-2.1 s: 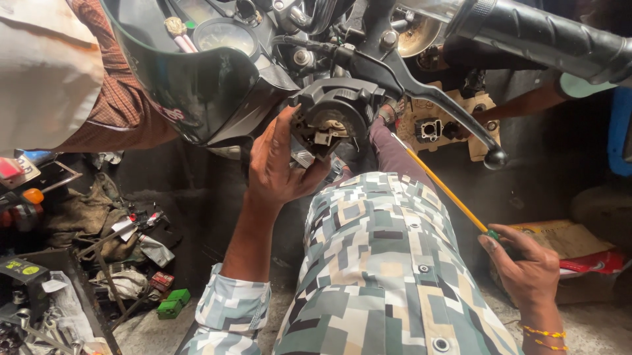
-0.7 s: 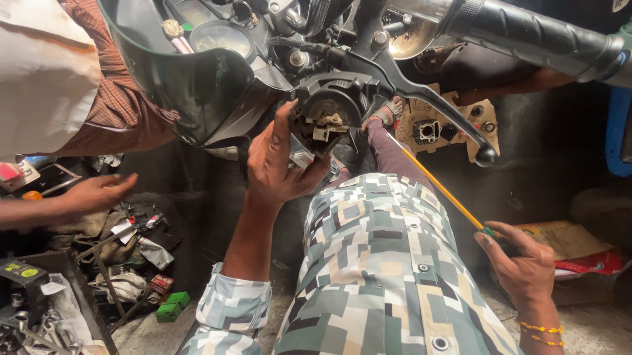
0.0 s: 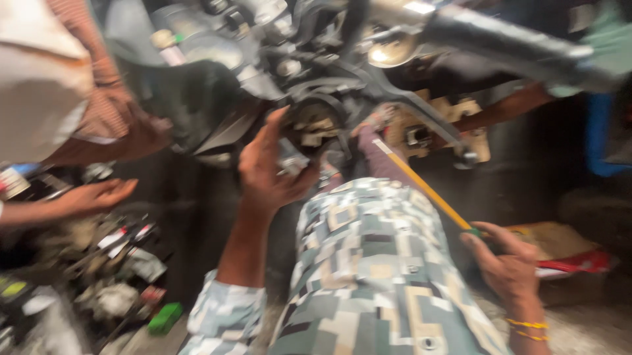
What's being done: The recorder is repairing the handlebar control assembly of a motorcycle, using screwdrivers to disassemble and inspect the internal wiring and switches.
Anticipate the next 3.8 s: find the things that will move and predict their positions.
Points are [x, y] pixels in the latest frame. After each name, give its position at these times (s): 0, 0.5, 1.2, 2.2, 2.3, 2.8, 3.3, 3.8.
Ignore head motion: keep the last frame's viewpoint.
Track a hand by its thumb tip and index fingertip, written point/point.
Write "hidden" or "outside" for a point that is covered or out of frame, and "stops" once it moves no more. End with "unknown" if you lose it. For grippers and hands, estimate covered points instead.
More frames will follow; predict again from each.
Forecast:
black handlebar switch housing: [316, 116] [308, 115] [318, 106] [309, 99] [308, 97] [306, 94] stops
long yellow screwdriver with green handle: [433, 194] [442, 197] [450, 199] [439, 189] stops
left hand: [317, 151]/[279, 111] [328, 146]/[288, 105] [338, 142]/[312, 104] [323, 139]/[303, 93] [320, 138]/[304, 98] [320, 138]/[307, 102] [320, 140]/[307, 103] [315, 140]/[304, 106]
right hand: [464, 237]/[474, 223] [466, 237]/[476, 226] [463, 230]/[462, 226] [457, 226]/[458, 221] stops

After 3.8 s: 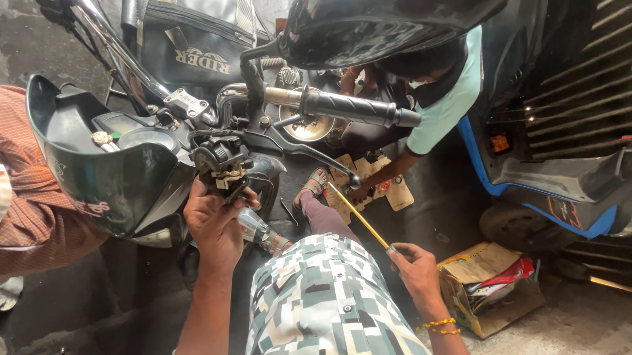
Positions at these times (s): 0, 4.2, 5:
black handlebar switch housing: [222, 166] [239, 169] [223, 172]
long yellow screwdriver with green handle: [367, 224] [399, 192] [400, 186]
left hand: [239, 198]/[226, 173] [187, 149]/[224, 151] [167, 153]/[212, 155]
right hand: [390, 252]/[391, 248] [464, 192]/[465, 192] [458, 178]/[459, 180]

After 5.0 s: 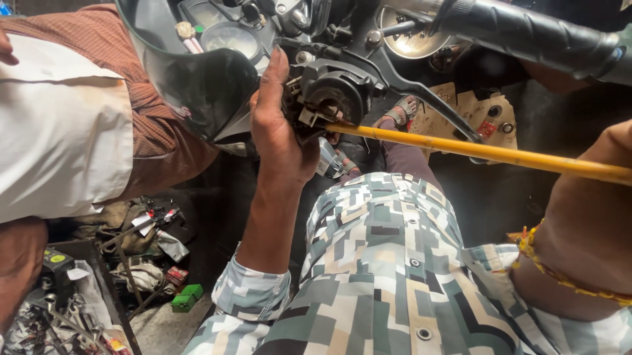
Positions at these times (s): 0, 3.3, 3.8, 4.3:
black handlebar switch housing: [326, 97] [330, 98] [375, 96] [356, 89]
long yellow screwdriver with green handle: [509, 156] hidden hidden [584, 241]
left hand: [270, 58]/[318, 71] [292, 94]/[284, 69] [302, 77]/[351, 70] [347, 151]/[337, 81]

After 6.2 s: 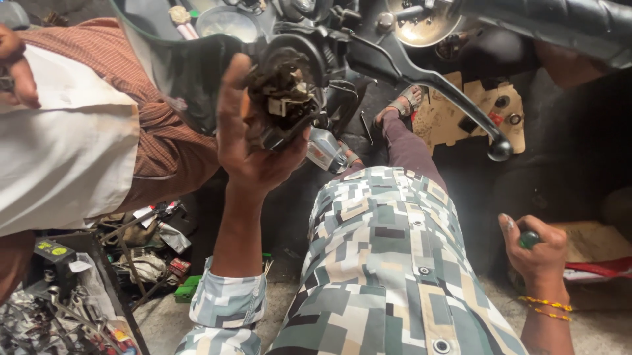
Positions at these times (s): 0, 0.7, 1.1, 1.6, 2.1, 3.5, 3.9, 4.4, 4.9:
black handlebar switch housing: [288, 84] [294, 84] [282, 75] [276, 80] [284, 74] [321, 103] [338, 101] [322, 101] [328, 101]
long yellow screwdriver with green handle: [527, 238] [517, 235] [516, 235] [507, 235] [505, 237] hidden [551, 92] [485, 171] [445, 221]
left hand: [310, 121]/[237, 60] [312, 134]/[265, 84] [299, 135]/[262, 83] [295, 138]/[259, 80] [301, 133]/[264, 76] [343, 144]/[318, 94] [365, 146]/[320, 96] [348, 150]/[294, 98] [347, 153]/[303, 103]
right hand: [503, 216]/[515, 234] [492, 215]/[506, 230] [490, 217]/[505, 232] [484, 215]/[498, 230] [481, 217]/[496, 232] [517, 79]/[520, 76] [521, 94]/[550, 94] [455, 167]/[470, 166] [404, 193]/[416, 195]

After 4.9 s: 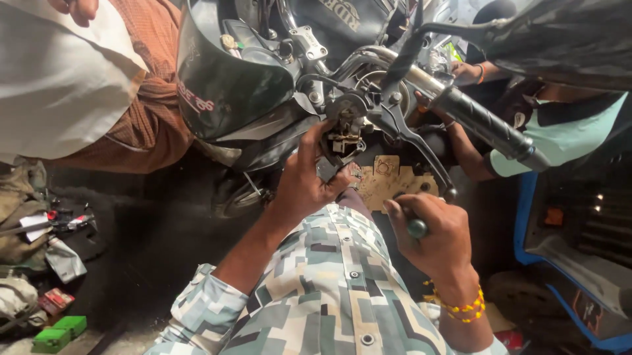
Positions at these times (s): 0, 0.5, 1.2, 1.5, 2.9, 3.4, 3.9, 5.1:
black handlebar switch housing: [345, 126] [349, 124] [343, 124] [365, 136] [362, 139] [354, 126] [337, 118] [356, 111]
long yellow screwdriver with green handle: [417, 228] [406, 221] [394, 221] [385, 180] [388, 166] [395, 170] [392, 179] [402, 161]
left hand: [348, 169]/[326, 123] [354, 168]/[327, 121] [360, 172]/[329, 121] [359, 181]/[347, 136] [323, 8]/[295, 4] [353, 150]/[338, 117] [323, 123]/[335, 113] [340, 103]/[357, 111]
right hand: [389, 204]/[397, 206] [378, 203]/[387, 203] [369, 212]/[376, 200] [360, 177]/[394, 134] [354, 164]/[382, 137] [354, 165]/[382, 140] [356, 160]/[374, 133] [362, 144]/[377, 129]

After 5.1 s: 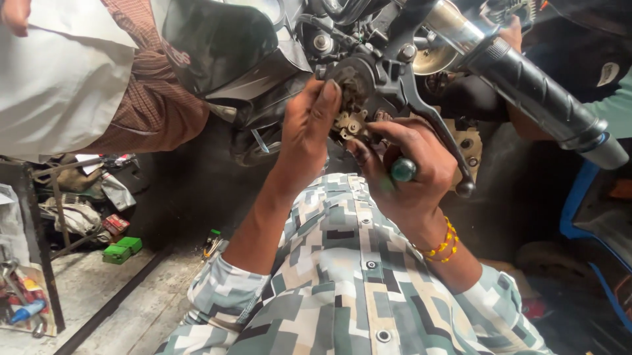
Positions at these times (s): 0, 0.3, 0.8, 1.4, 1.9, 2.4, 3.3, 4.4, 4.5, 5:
black handlebar switch housing: [352, 97] [354, 98] [353, 102] [344, 109] [342, 120] [342, 124] [320, 123] [333, 118] [330, 119] [340, 135]
long yellow screwdriver with green handle: [403, 170] [403, 163] [405, 165] [388, 170] [389, 180] [382, 196] [387, 177] [371, 141] [369, 138] [401, 219]
left hand: [329, 86]/[355, 93] [322, 100]/[353, 102] [343, 135]/[354, 99] [332, 137]/[345, 110] [333, 150]/[349, 123] [329, 144]/[342, 123] [321, 128]/[332, 110] [333, 138]/[339, 124] [331, 138]/[337, 122] [334, 142]/[339, 128]
right hand: [355, 141]/[375, 124] [363, 134]/[381, 125] [369, 129]/[386, 127] [348, 148]/[360, 132] [353, 150]/[362, 146] [351, 169]/[351, 150] [340, 161]/[357, 142] [368, 121]/[363, 98] [364, 123]/[359, 99] [360, 175]/[380, 162]

